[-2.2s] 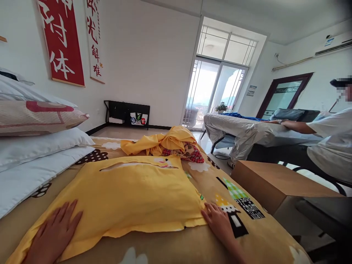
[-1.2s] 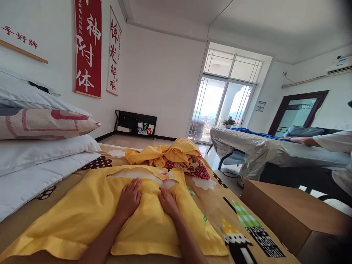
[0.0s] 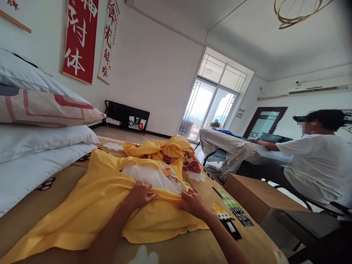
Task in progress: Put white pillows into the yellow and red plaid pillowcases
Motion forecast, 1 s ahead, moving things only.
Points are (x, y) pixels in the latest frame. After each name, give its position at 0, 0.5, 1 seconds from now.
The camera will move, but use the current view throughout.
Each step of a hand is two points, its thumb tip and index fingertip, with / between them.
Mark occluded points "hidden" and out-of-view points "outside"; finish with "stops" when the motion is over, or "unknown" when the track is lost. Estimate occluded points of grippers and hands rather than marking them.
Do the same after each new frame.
yellow pillowcase with carrot print: (129, 204) (119, 213) (133, 201)
white pillow: (151, 178) (151, 178) (163, 194)
left hand: (154, 195)/(150, 195) outside/(166, 262) (196, 226)/(198, 218)
right hand: (177, 209)/(182, 204) (206, 250)/(200, 253) (222, 251)/(216, 257)

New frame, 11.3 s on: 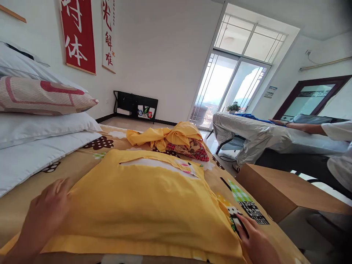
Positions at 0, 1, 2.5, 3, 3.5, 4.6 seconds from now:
yellow pillowcase with carrot print: (147, 204) (150, 198) (150, 198) (150, 198) (150, 198) (139, 198)
left hand: (75, 194)/(78, 179) (157, 140)/(157, 135) (104, 171)/(107, 155) (108, 195)/(112, 182) (131, 139)/(132, 133) (116, 165)/(119, 166)
right hand: (236, 225)/(232, 217) (175, 149)/(176, 142) (228, 211)/(227, 199) (195, 209)/(195, 196) (200, 160)/(202, 149) (170, 162)/(170, 156)

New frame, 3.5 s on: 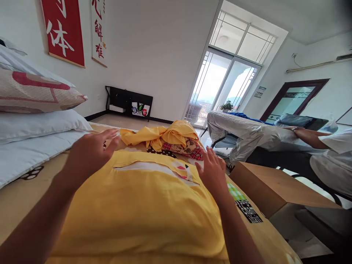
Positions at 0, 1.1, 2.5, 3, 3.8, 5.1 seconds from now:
yellow pillowcase with carrot print: (146, 205) (135, 206) (123, 203) (129, 201) (133, 198) (125, 193)
left hand: (124, 142)/(125, 135) (108, 169)/(112, 170) (113, 165)/(114, 169) (112, 163)/(113, 167) (112, 163)/(115, 165) (108, 159)/(108, 164)
right hand: (198, 162)/(200, 150) (168, 165)/(167, 157) (119, 172)/(119, 174) (114, 166)/(115, 169) (114, 166)/(116, 168) unknown

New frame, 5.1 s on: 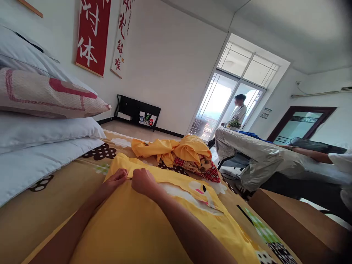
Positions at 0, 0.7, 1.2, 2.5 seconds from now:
yellow pillowcase with carrot print: (146, 224) (149, 215) (170, 227) (159, 227)
left hand: (126, 175)/(125, 180) (122, 172)/(119, 179) (130, 181)/(129, 179) (217, 217)/(215, 208)

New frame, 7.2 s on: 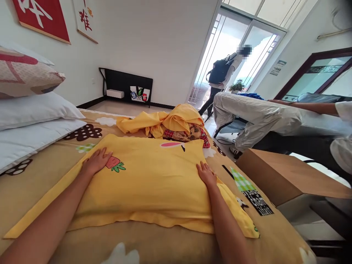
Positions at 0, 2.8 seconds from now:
right hand: (196, 163)/(199, 160) (212, 200)/(210, 188)

